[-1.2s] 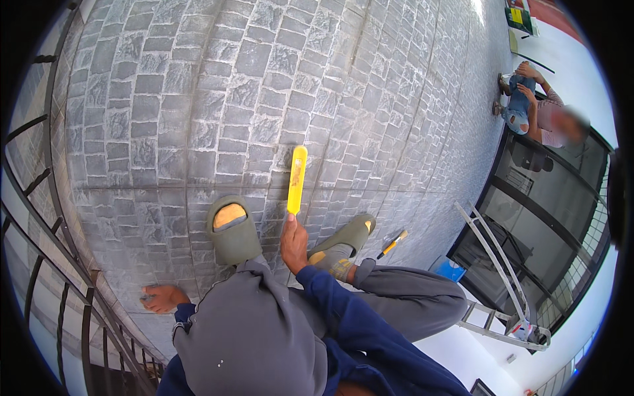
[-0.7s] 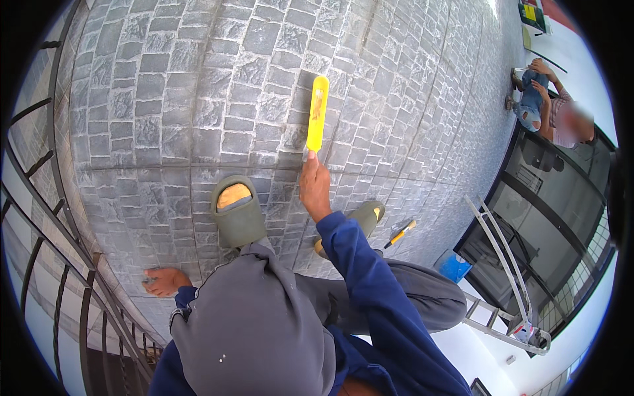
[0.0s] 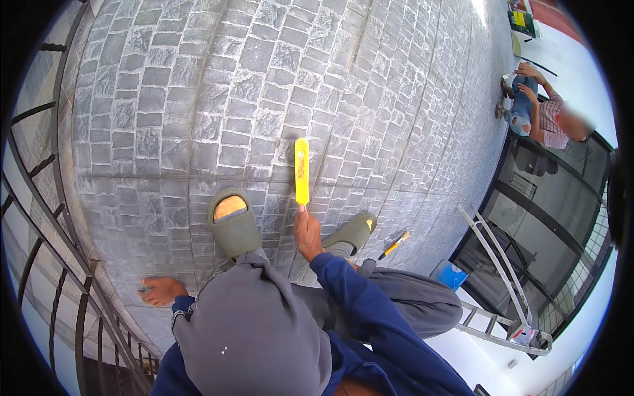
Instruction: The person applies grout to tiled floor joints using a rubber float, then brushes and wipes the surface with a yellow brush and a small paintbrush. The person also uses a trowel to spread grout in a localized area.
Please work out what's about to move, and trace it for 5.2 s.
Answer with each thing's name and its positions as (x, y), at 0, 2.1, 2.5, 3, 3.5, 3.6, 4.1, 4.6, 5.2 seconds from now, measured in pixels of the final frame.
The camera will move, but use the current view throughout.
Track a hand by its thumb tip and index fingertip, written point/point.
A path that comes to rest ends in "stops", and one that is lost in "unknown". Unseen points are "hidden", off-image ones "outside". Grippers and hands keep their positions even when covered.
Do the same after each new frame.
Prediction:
yellow wire brush: (302, 178) (343, 166) (347, 157) (310, 140) (284, 129) (309, 134) (297, 108) (342, 119) (353, 100)
left hand: (142, 281)/(142, 293) (136, 291)/(134, 299) (63, 359)/(46, 317) (285, 376)/(179, 331) (218, 395)/(151, 342) (221, 394)/(157, 343) outside/(175, 346) outside/(337, 355) outside/(353, 367)
right hand: (303, 200)/(296, 218) (365, 176)/(370, 169) (368, 167)/(373, 162) (336, 154)/(343, 150) (311, 146)/(321, 140) (337, 148)/(344, 142) (330, 124)/(337, 120) (364, 134)/(368, 131) (370, 115)/(377, 116)

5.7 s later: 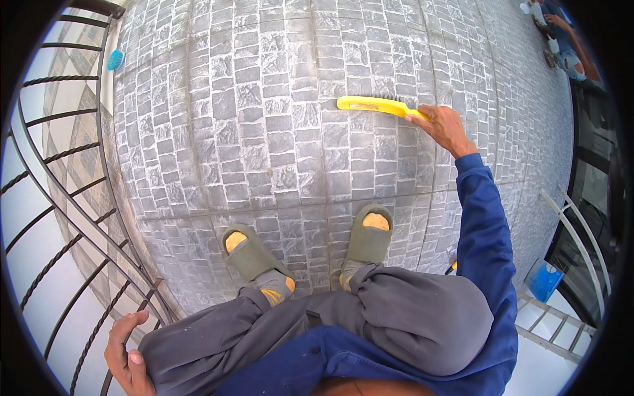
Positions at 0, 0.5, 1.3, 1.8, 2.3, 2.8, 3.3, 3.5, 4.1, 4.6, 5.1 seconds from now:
yellow wire brush: (380, 106) (337, 108) (389, 101) (293, 91) (288, 89) (320, 81) (305, 71) (310, 80) (303, 86) (262, 110) (359, 104)
left hand: (144, 367)/(140, 321) (135, 349)/(138, 311) (138, 359)/(140, 316) (142, 348)/(142, 308) (156, 357)/(152, 309) (155, 367)/(152, 318) (171, 376)/(161, 323) (166, 370)/(158, 319) (160, 365)/(156, 318) (167, 372)/(157, 325) (162, 366)/(159, 318)
right hand: (402, 117)/(415, 116) (366, 114)/(380, 111) (411, 109)/(423, 113) (327, 88)/(344, 88) (323, 91)/(341, 86) (347, 84)/(368, 88) (330, 82)/(346, 82) (344, 89)/(350, 81) (343, 87)/(345, 73) (298, 104)/(305, 93) (385, 114)/(392, 101)

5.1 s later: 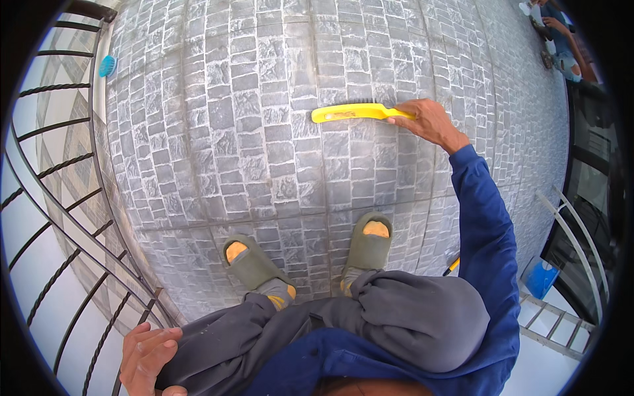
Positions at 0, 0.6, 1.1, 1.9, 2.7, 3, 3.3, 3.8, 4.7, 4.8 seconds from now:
yellow wire brush: (359, 111) (352, 126) (312, 132) (196, 167) (316, 115) (220, 153) (221, 138) (231, 138) (219, 130) (220, 134)
left hand: (180, 388)/(171, 341) (181, 387)/(172, 342) outside/(158, 360) (180, 214)/(185, 224) (278, 140)/(269, 130) (195, 178)/(188, 169) (202, 163)/(196, 152) (202, 163)/(188, 163) (177, 165)/(162, 161) (184, 166)/(169, 160)
right hand: (385, 122)/(391, 108) (378, 140)/(387, 127) (335, 155)/(345, 154) (339, 233)/(337, 218) (336, 244)/(336, 235) (336, 245)/(337, 238) (345, 237)/(347, 229) (455, 255)/(456, 256) (346, 332)/(331, 336) (342, 326)/(326, 329)

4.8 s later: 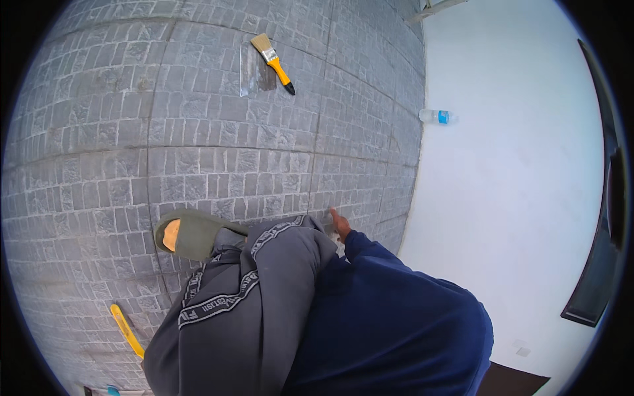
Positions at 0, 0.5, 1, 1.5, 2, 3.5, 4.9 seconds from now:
yellow wire brush: (127, 331) (135, 331) (164, 324) (155, 294) (146, 290) (137, 294) (143, 307)
left hand: (149, 363)/(150, 365) (157, 352)/(159, 351) (189, 337)/(191, 335) (179, 312)/(179, 310) (172, 309)/(172, 306) (166, 311)/(165, 309) (175, 326)/(169, 325)
right hand: (336, 207)/(336, 219) (324, 151)/(328, 150) (162, 222)/(161, 216) (174, 251)/(173, 246) (175, 255)/(174, 248) (174, 249)/(174, 245) (260, 76)/(288, 58)

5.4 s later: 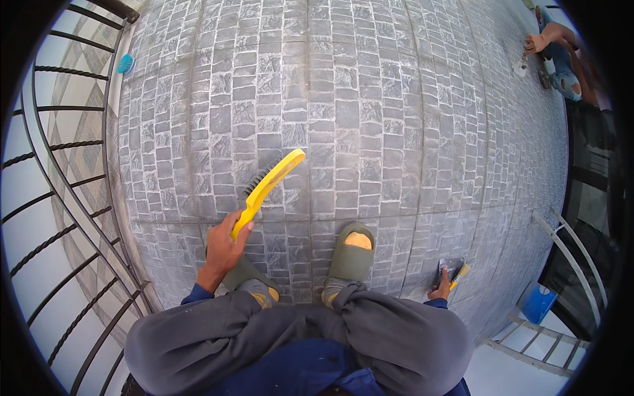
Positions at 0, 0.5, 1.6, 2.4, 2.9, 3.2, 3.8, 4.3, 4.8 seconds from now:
yellow wire brush: (266, 187) (255, 182) (221, 187) (218, 191) (219, 188) (218, 189) (217, 189) (218, 190) (223, 189)
flat rectangular metal scraper: (451, 269) (471, 249) (338, 192) (338, 148) (331, 144) (324, 145) (332, 135) (330, 136) (334, 156)
left hand: (250, 226)/(244, 213) (242, 221)/(237, 211) (214, 227)/(212, 220) (211, 229)/(209, 222) (211, 227)/(209, 220) (210, 228)/(208, 220) (211, 229)/(209, 222) (213, 228)/(210, 221) (215, 226)/(213, 220)
right hand: (446, 268)/(442, 275) (472, 256)/(469, 251) (347, 193)/(346, 196) (351, 144)/(358, 152) (342, 138)/(350, 144) (339, 138)/(347, 142) (351, 143)/(354, 134) (335, 157)/(316, 137) (335, 174)/(320, 148)

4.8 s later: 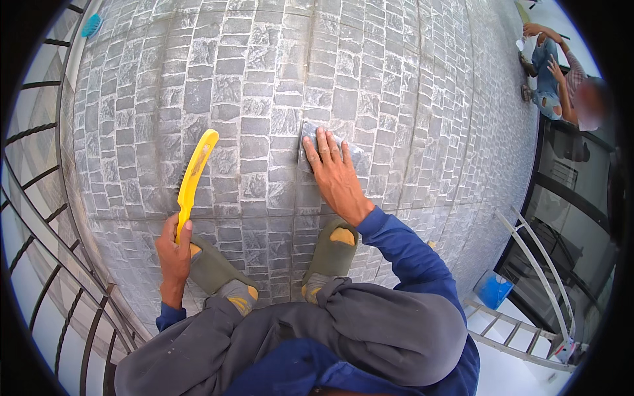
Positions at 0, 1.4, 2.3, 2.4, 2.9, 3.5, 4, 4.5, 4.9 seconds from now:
yellow wire brush: (194, 178) (193, 180) (216, 164) (212, 165) (256, 89) (284, 102) (284, 128) (294, 89) (307, 63)
flat rectangular metal scraper: (332, 150) (338, 90) (419, 202) (422, 213) (432, 219) stops
left hand: (187, 223)/(183, 215) (186, 225)/(182, 217) (203, 215)/(199, 208) (197, 217)/(189, 203) (213, 128)/(206, 128) (284, 141)/(282, 152) (288, 156)/(278, 163) (297, 120)/(284, 133) (319, 81)/(307, 98)
right hand: (322, 166)/(309, 137) (313, 94)/(310, 71) (433, 205)/(426, 206) (433, 217)/(434, 221) (415, 216)/(428, 214) (366, 193)/(370, 183) (362, 193)/(364, 185) (343, 199)/(342, 193) (345, 198)/(344, 192)

